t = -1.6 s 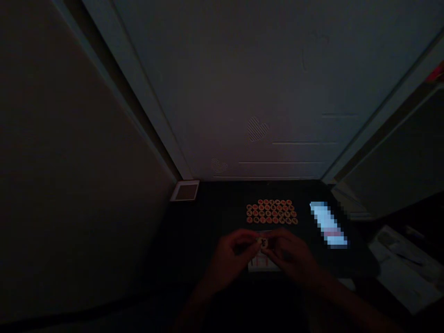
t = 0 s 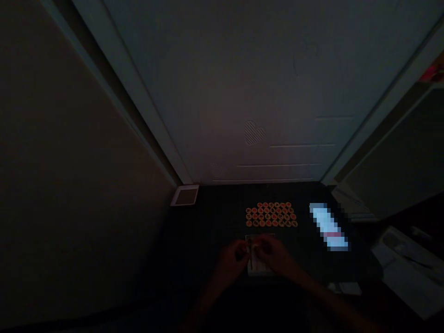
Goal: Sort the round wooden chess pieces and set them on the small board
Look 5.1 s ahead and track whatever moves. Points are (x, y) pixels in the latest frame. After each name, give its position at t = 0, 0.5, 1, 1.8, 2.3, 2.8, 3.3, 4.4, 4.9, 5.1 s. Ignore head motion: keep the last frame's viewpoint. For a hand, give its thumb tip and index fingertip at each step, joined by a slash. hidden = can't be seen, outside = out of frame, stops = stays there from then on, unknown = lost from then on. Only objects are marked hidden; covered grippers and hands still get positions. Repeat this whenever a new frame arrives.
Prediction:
left hand: (248, 254)/(250, 248) (247, 254)/(249, 248) (247, 253)/(249, 248) (247, 251)/(245, 239) (246, 251)/(246, 238) (246, 250)/(246, 238) (249, 246)/(245, 235) (248, 245)/(245, 237) (247, 242)/(244, 234) (243, 227)/(241, 222)
right hand: (257, 248)/(254, 245) (255, 251)/(255, 249) (256, 250)/(254, 250) (257, 255)/(254, 252) (257, 255)/(254, 252) (257, 254)/(255, 251) (277, 245)/(276, 244) stops

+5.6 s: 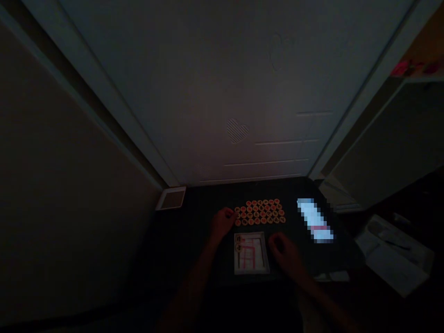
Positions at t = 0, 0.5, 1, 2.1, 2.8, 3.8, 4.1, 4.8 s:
round wooden chess piece: (237, 216) (229, 218) (228, 218) (232, 235) (248, 248) (250, 247) (250, 247) (249, 252)
left hand: (236, 214)/(234, 215) (227, 216)/(226, 219) (229, 219)/(226, 215) (233, 240)/(232, 232) (249, 254)/(251, 245) (249, 254)/(250, 245) (248, 253)/(248, 247) (248, 249)/(248, 249)
right hand: (271, 241)/(270, 242) (271, 241)/(269, 242) (270, 243)/(268, 243) (265, 246)/(265, 245) (256, 254)/(254, 250) (256, 254)/(253, 248) (254, 254)/(255, 254) (255, 257)/(256, 258)

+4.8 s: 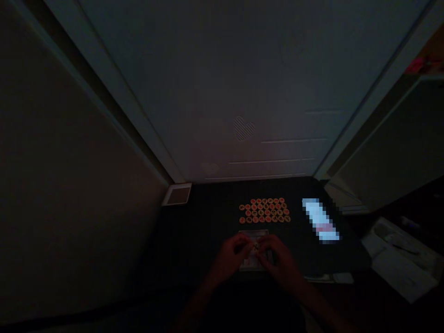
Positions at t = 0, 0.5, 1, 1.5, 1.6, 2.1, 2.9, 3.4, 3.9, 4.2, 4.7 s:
round wooden chess piece: (254, 249) (257, 246) (258, 247) (263, 247) (265, 246) (267, 246) (262, 244) (253, 240) (248, 238) (249, 238) hidden
left hand: (253, 246)/(253, 246) (254, 249)/(256, 245) (257, 254)/(257, 245) (240, 240)/(241, 230) (238, 237)/(238, 227) (243, 238)/(244, 231) (242, 239)/(243, 231) (243, 248)/(246, 233) stops
right hand: (259, 254)/(260, 255) (261, 250)/(261, 250) (260, 247)/(264, 250) (263, 247)/(266, 249) (264, 247)/(267, 248) (268, 246)/(264, 242) (262, 246)/(261, 241) (253, 238)/(250, 235) (250, 237)/(246, 235) (251, 237)/(247, 235) (254, 242)/(248, 240)

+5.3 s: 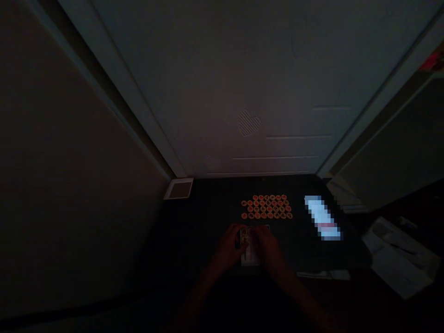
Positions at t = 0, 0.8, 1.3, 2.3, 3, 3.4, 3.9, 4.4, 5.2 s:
left hand: (245, 243)/(248, 229) (245, 243)/(247, 229) (245, 242)/(247, 228) (240, 239)/(240, 228) (240, 245)/(241, 233) (241, 246)/(242, 234) (241, 238)/(242, 228) (242, 240)/(245, 234) (238, 234)/(246, 218)
right hand: (255, 237)/(249, 235) (256, 238)/(249, 237) (255, 238)/(249, 236) (273, 236)/(271, 232) (272, 241)/(269, 238) (273, 243)/(269, 240) (277, 241)/(273, 237) (273, 242)/(270, 240) (282, 236)/(279, 234)

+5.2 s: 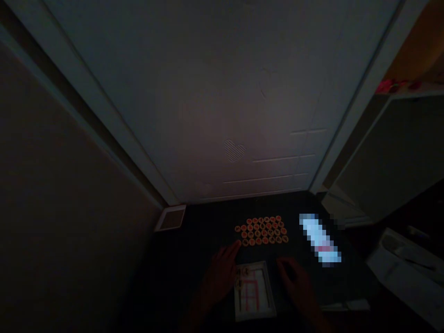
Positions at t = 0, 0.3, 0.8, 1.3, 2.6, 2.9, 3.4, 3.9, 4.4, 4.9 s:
round wooden chess piece: (246, 242) (246, 242) (246, 243) (245, 250) (232, 256) (228, 256) (242, 257) (250, 261) (250, 263) (247, 260)
left hand: (233, 266)/(241, 246) (236, 262)/(244, 244) (245, 262)/(250, 245) (244, 269)/(250, 252) (231, 262)/(236, 257) (229, 260)/(233, 253) (244, 262)/(242, 255) (249, 258)/(245, 259) stops
right hand: (280, 265)/(277, 262) (280, 264)/(277, 262) (280, 264)/(277, 262) (280, 265)/(277, 262) (280, 265)/(278, 263) (280, 265)/(278, 263) (270, 269)/(267, 265) (256, 274)/(254, 261) (254, 272)/(252, 263) (256, 271)/(254, 258)

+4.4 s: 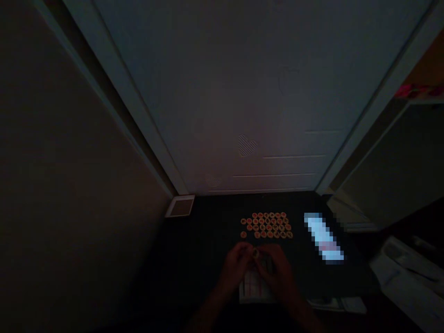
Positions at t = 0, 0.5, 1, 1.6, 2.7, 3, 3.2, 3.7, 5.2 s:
left hand: (253, 247)/(254, 250) (253, 250)/(251, 249) (252, 254)/(252, 250) (254, 256)/(252, 252) (256, 255)/(255, 254) (257, 257)/(255, 254) (258, 256)/(255, 254) (257, 254)/(255, 253) (260, 262)/(256, 256)

